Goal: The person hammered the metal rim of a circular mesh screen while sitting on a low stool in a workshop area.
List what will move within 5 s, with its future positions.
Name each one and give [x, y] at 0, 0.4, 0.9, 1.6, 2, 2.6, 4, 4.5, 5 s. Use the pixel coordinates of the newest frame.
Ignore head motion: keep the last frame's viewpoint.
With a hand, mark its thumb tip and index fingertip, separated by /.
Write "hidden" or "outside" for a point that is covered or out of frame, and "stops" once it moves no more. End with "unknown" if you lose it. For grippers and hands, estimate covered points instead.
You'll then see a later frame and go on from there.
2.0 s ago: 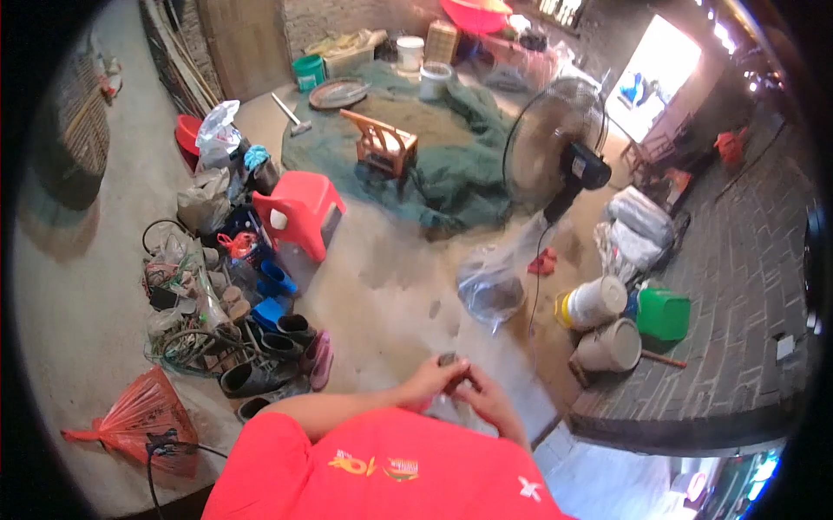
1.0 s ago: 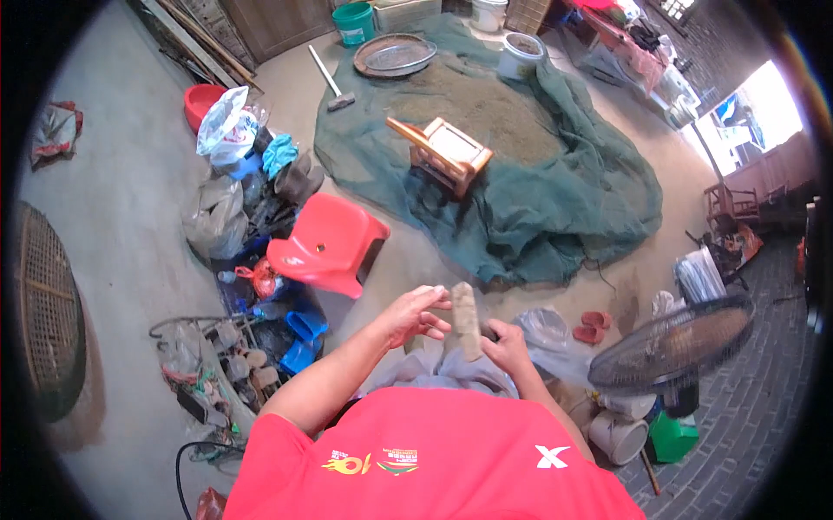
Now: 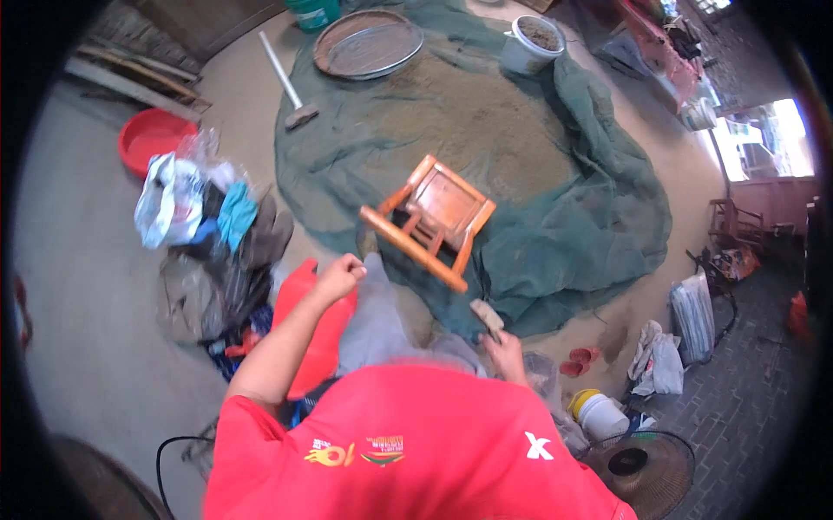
small hand hammer: [489, 320] [480, 349] [479, 332] [497, 310] [470, 264] [408, 167] [413, 71] [421, 80] [396, 101]
low wooden chair: [433, 216] [443, 225] [439, 222] [430, 204] [405, 157] stops
left hand: [363, 270]/[358, 271] [403, 231]/[396, 222] [390, 230]/[383, 218] [408, 255]/[396, 257] [360, 234]/[360, 230] [281, 167]/[281, 166] [286, 184]/[287, 185] [339, 155]/[341, 164] [295, 120]/[288, 120]
right hand: [482, 338]/[488, 342] [468, 362]/[469, 367] [465, 342]/[469, 350] [485, 322]/[487, 332] [462, 274]/[467, 286] [393, 179]/[400, 189] [404, 79]/[410, 86] [418, 84]/[423, 87] [399, 98]/[410, 98]

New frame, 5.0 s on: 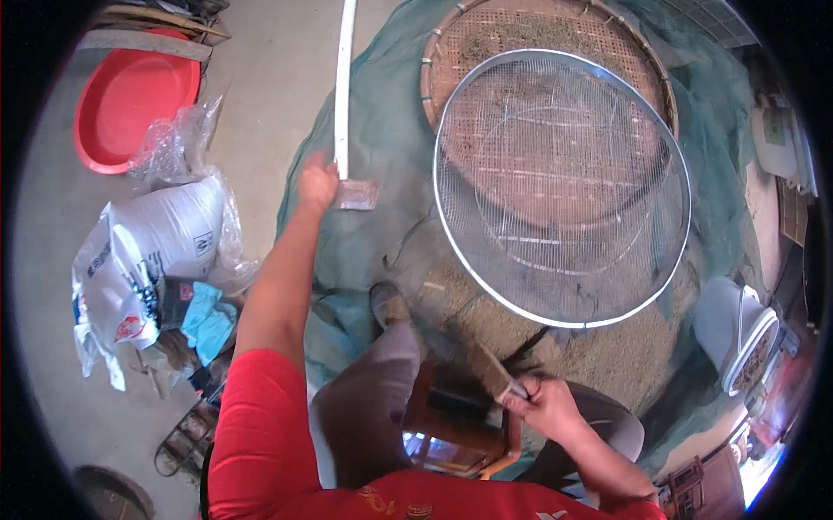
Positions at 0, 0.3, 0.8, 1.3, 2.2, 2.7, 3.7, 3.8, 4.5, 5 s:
small hand hammer: [498, 377] [524, 355] [516, 358] [504, 396] [492, 380] [481, 367] [499, 351] [500, 352] [572, 328] [522, 294]
white-handled sledgehammer: [342, 104] [339, 104] [393, 168] [415, 193] [400, 250] stops
round metal mesh sieve: [561, 187] [561, 187] [561, 187] [561, 187] [563, 211] [348, 266] [454, 275] [468, 283] [394, 297] [407, 352]
left hand: [333, 165]/[322, 153] [350, 155]/[330, 152] [407, 201]/[386, 194] [446, 218]/[443, 224] [465, 219]/[469, 218] [233, 296]/[240, 291] [328, 270]/[332, 267] [341, 269]/[344, 266] [209, 283]/[209, 235] [246, 310]/[239, 276]
right hand: [501, 398]/[518, 398] [517, 378]/[530, 379] [514, 379]/[523, 384] [505, 414]/[529, 412] [504, 403]/[527, 395] [495, 391]/[514, 375] [511, 378]/[532, 364] [511, 379]/[534, 365] [562, 353]/[577, 358] [517, 312]/[517, 327]

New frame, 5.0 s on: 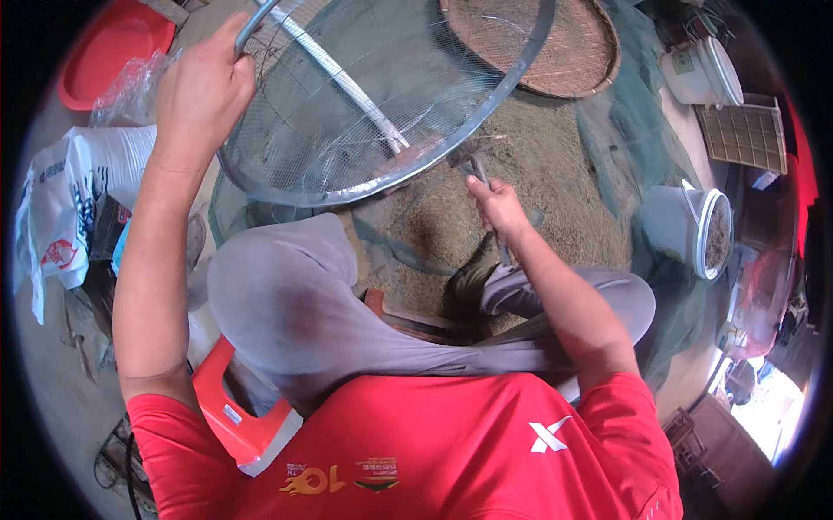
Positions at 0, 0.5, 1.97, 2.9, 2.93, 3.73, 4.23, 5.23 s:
small hand hammer: [471, 160] [460, 143] [475, 135] [426, 151] [432, 145] [437, 167] [435, 165] [447, 135]
round metal mesh sieve: [377, 84] [384, 81] [390, 91] [385, 81] [385, 85] [390, 82] [359, 97] [362, 95]
left hand: [235, 49]/[250, 16] [249, 57]/[268, 31] [212, 64]/[245, 20] [229, 73]/[239, 26] [229, 73]/[238, 25] [264, 80]/[259, 15] [300, 197]/[299, 187] [270, 160]/[277, 160]
right hand: [470, 178]/[473, 200] [459, 161]/[462, 171] [471, 154]/[467, 177] [432, 163]/[438, 178] [437, 159]/[440, 173] [440, 178]/[451, 193] [438, 176]/[447, 193] [446, 160]/[445, 168]

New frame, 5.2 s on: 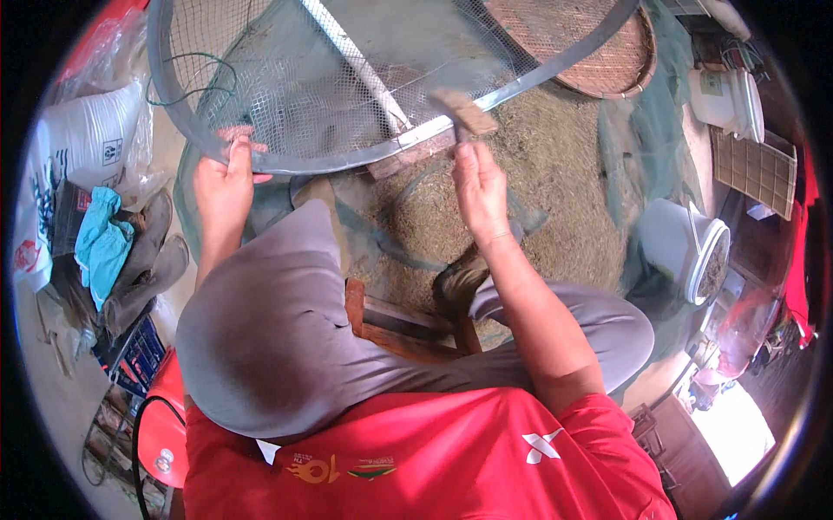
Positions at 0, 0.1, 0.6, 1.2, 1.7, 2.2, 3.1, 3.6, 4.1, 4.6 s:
small hand hammer: [463, 121] [478, 115] [490, 116] [465, 132] [464, 117] [451, 124] [443, 138] [450, 143] [445, 144] [436, 137]
round metal mesh sieve: [364, 58] [367, 59] [378, 64] [414, 50] [403, 48] [392, 58] [395, 54] [394, 61] [385, 60] [393, 56]
left hand: [242, 138]/[252, 135] [244, 140]/[253, 136] [247, 149]/[257, 147] [257, 143]/[271, 144] [246, 147]/[262, 148] [225, 152]/[238, 154] [232, 150]/[238, 145] [232, 149]/[242, 152] [224, 152]/[235, 151] [229, 156]/[238, 150]
right hand: [460, 152]/[454, 159] [463, 145]/[459, 145] [474, 140]/[470, 156] [472, 149]/[473, 166] [467, 137]/[469, 160] [455, 140]/[462, 156] [446, 154]/[452, 166] [453, 158]/[459, 176] [453, 152]/[451, 157] [443, 150]/[447, 152]

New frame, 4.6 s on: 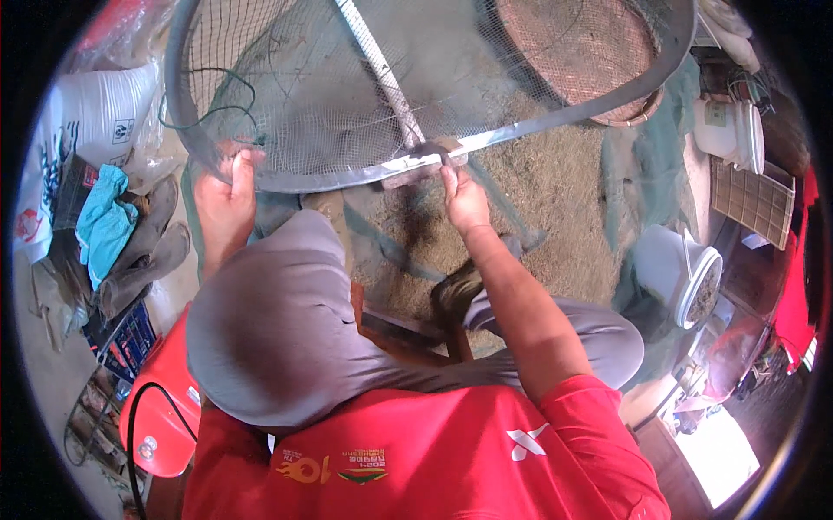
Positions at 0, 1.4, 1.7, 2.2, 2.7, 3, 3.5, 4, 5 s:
small hand hammer: [442, 151] [434, 135] [437, 153] [437, 145] [444, 138] [480, 141] [431, 149] [417, 148] [493, 142]
round metal mesh sieve: [410, 71] [397, 81] [402, 79] [386, 65] [401, 55] [359, 73] [395, 73] [384, 74] [353, 86]
left hand: [244, 154]/[253, 149] [243, 155]/[252, 155] [242, 153]/[249, 152] [306, 144]/[297, 134] [341, 121]/[346, 132] [287, 150]/[294, 150] [286, 174]/[292, 167] [286, 176]/[293, 168] [278, 182]/[284, 171]
right hand: [449, 164]/[451, 167] [445, 163]/[449, 171] [443, 175]/[454, 182] [437, 168]/[448, 178] [443, 166]/[447, 179] [477, 176]/[474, 192] [432, 177]/[442, 181] [426, 178]/[437, 189] [475, 171]/[479, 182]

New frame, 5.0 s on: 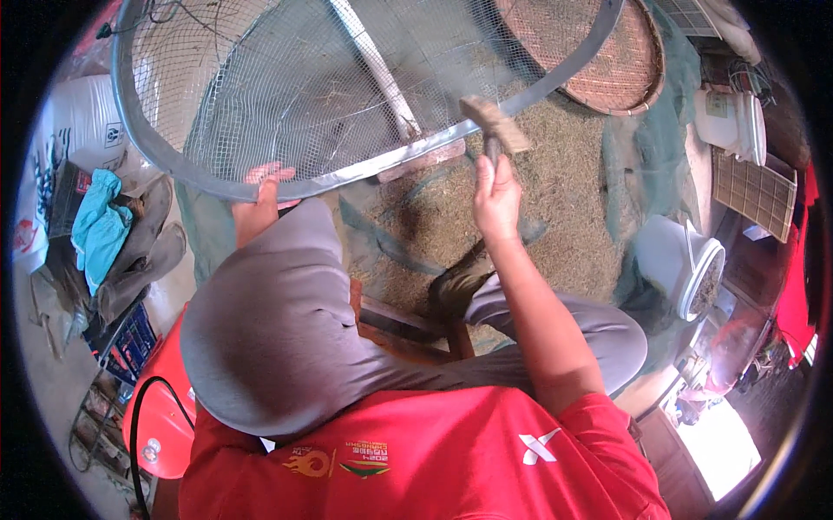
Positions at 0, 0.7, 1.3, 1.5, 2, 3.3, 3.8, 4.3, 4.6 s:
small hand hammer: [493, 131] [572, 162] [608, 180] [599, 183] [588, 182] [595, 181] [589, 175] [591, 179] [600, 187]
round metal mesh sieve: [348, 75] [367, 32] [335, 21] [322, 22] [310, 23] [265, 76] [230, 96] [249, 102] [383, 75]
left hand: [271, 176]/[277, 165] [290, 142]/[294, 176] [353, 142]/[349, 105] [353, 132]/[352, 101] [215, 114]/[226, 87] [106, 76]/[117, 122] unknown
right hand: [475, 161]/[479, 173] [568, 202]/[557, 232] [597, 202]/[583, 225] [588, 203]/[577, 225] [574, 198]/[565, 221] [575, 182]/[579, 206] [565, 177]/[570, 200] [566, 175]/[573, 204] [574, 187]/[583, 215]

